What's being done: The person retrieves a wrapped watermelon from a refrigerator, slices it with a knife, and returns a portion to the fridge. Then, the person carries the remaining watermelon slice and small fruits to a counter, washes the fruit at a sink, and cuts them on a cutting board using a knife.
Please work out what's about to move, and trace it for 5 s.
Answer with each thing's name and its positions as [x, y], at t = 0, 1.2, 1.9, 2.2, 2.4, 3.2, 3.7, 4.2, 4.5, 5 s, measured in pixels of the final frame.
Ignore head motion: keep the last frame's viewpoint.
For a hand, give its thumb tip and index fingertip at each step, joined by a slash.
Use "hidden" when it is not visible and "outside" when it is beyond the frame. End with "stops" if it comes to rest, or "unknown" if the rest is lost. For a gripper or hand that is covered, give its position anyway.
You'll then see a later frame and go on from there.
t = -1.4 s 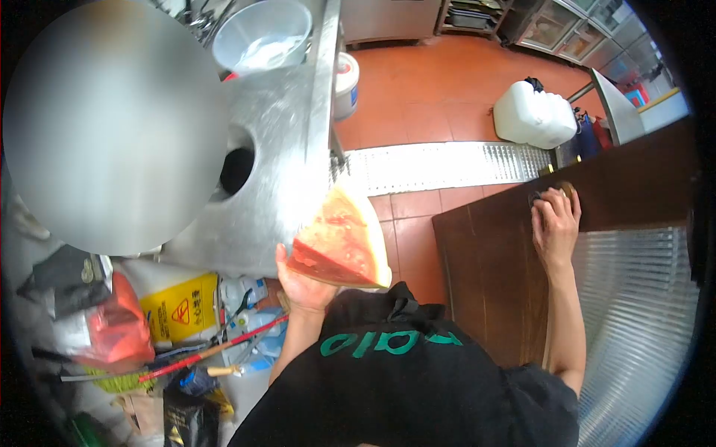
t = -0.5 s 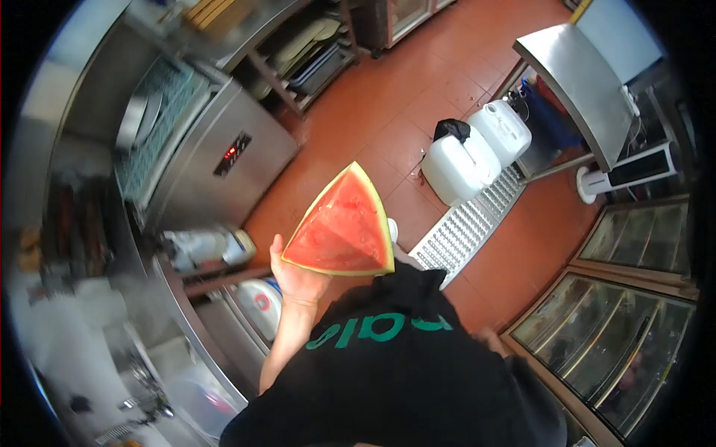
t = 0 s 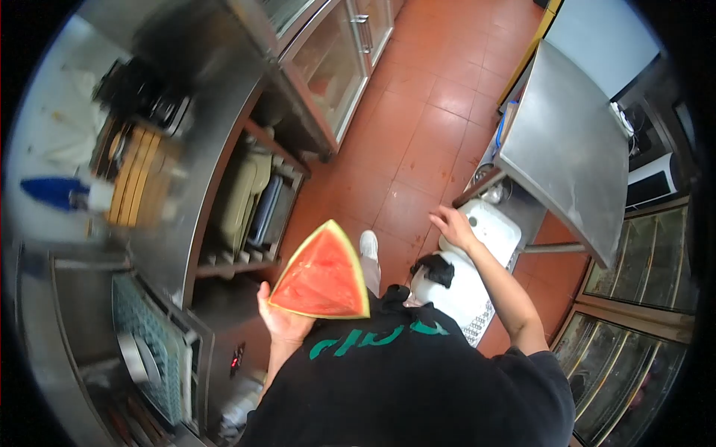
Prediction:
watermelon wedge: [323, 278] outside outside outside outside outside outside stops
bunch of small green fruits: hidden hidden [581, 3] [581, 3] [581, 3] [586, 3] [589, 3] outside outside outside
red strawberry: hidden hidden hidden hidden hidden hidden hidden hidden [613, 27] outside
left hand: [266, 286]/[304, 267] outside outside outside outside outside outside outside outside outside
right hand: [436, 227]/[440, 223] [503, 24]/[505, 29] outside outside outside [586, 8]/[588, 9] [591, 3]/[590, 4] [612, 21]/[613, 22] [612, 25]/[615, 27] outside

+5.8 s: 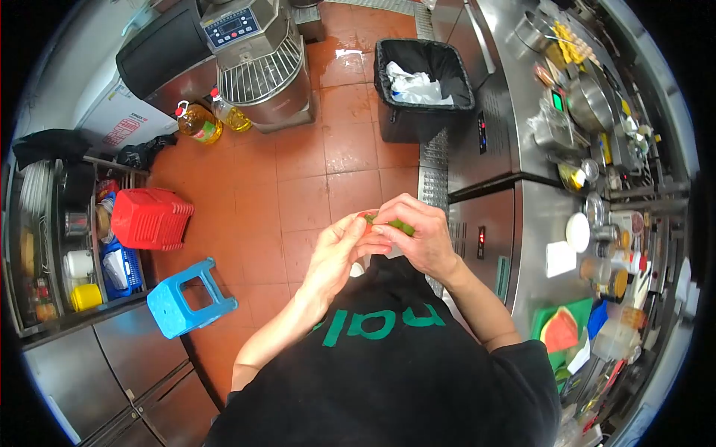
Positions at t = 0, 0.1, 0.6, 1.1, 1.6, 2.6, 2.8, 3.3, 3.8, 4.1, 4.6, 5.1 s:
bunch of small green fruits: [401, 227] [395, 175] [386, 5] outside outside outside outside outside outside outside outside hidden
red strawberry: [367, 223] [360, 177] outside outside outside outside outside outside outside outside outside [427, 7]
left hand: [356, 211]/[377, 215] [355, 171]/[370, 174] outside outside outside outside outside outside outside outside outside [416, 6]/[421, 11]
right hand: [379, 226]/[375, 212] [376, 179]/[371, 166] outside [424, 42]/[428, 45] outside outside outside outside outside outside outside [344, 0]/[342, 8]

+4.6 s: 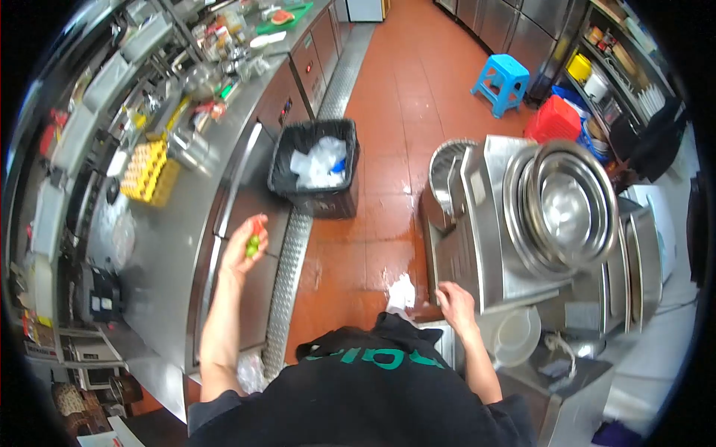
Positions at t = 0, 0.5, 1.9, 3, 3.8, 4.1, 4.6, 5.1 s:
large black-handled knife: hidden outside [286, 10] [321, 22] [310, 43] [298, 66] [271, 63] [281, 54]
bunch of small green fruits: [253, 245] hidden outside [324, 17] [315, 38] [312, 49] [308, 62] [300, 56]
red strawberry: [256, 227] [298, 132] outside [313, 19] [303, 43] [304, 50] [300, 67] [293, 60]
left hand: [262, 229]/[270, 231] [309, 131]/[306, 135] outside/[299, 2] [317, 15]/[313, 21] [307, 39]/[304, 46] [306, 46]/[303, 53] [301, 68]/[294, 68] [292, 62]/[289, 61]
right hand: [436, 292]/[438, 285] [387, 63]/[389, 63] [295, 5]/[293, 4] [322, 10]/[314, 12] [308, 38]/[298, 41] [307, 65]/[302, 66] [301, 49]/[298, 49] [301, 46]/[294, 46]

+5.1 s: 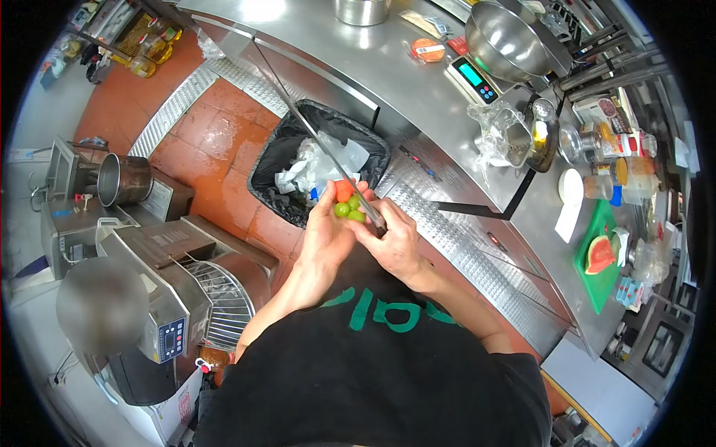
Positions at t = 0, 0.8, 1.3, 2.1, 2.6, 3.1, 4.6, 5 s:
large black-handled knife: [332, 160] [275, 224] [269, 234] [269, 184] [286, 135] [268, 228] [274, 142] [306, 165]
bunch of small green fruits: [349, 209] [308, 227] [305, 212] [297, 217] [311, 221] [303, 211] [306, 216] [288, 221]
red strawberry: [343, 190] hidden hidden hidden [295, 233] [298, 246] [299, 243] [275, 230]
left hand: [325, 181]/[354, 181] [302, 219]/[306, 203] [292, 214]/[300, 204] [283, 205]/[294, 188] [287, 206]/[311, 210] [303, 225]/[304, 209] [307, 223]/[307, 211] [268, 212]/[286, 199]
right hand: [351, 223]/[367, 209] [339, 237]/[344, 216] [344, 237]/[338, 216] [314, 227]/[323, 210] [323, 214]/[329, 196] [330, 233]/[325, 205] [313, 206]/[315, 203] [327, 187]/[326, 180]

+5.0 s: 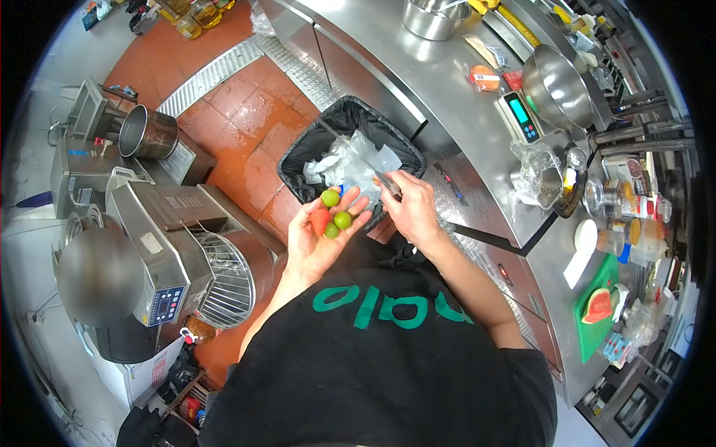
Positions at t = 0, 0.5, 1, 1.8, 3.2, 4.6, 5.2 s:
large black-handled knife: [364, 162] [339, 197] [332, 179] [310, 214] [415, 217] [478, 253] [487, 263]
bunch of small green fruits: [336, 215] [336, 204] [351, 215] [353, 203] [448, 221] [497, 243] [503, 258]
red strawberry: [320, 220] [321, 207] [330, 227] [343, 239] hidden hidden hidden
left hand: [317, 200]/[337, 192] [316, 190]/[335, 177] [337, 200]/[348, 199] [343, 208]/[350, 197] [445, 232]/[441, 215] [502, 249]/[500, 242] [499, 264]/[499, 257]
right hand: [379, 189]/[380, 182] [345, 224]/[356, 210] [365, 221]/[371, 202] [374, 236]/[380, 204] [463, 256]/[473, 232] [502, 269]/[516, 256] [502, 287]/[518, 274]

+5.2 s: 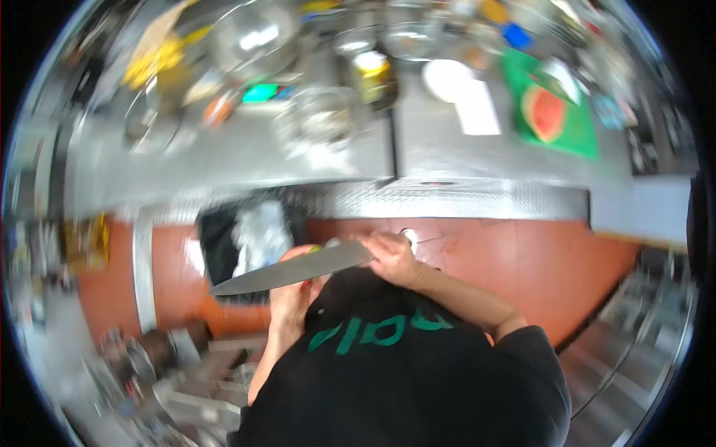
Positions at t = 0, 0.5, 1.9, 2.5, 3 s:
large black-handled knife: [311, 266] [593, 229] [591, 131] [598, 132] [591, 140]
bunch of small green fruits: [318, 248] [564, 193] [591, 136] [589, 132] [585, 134]
left hand: [315, 260]/[316, 250] [569, 198]/[565, 192] [592, 140]/[593, 134] [592, 132]/[588, 130] [588, 137]/[586, 133]
right hand: [363, 256]/[358, 235] [585, 251]/[584, 254] [595, 154]/[595, 155] [602, 155]/[602, 156] [597, 165]/[598, 165]

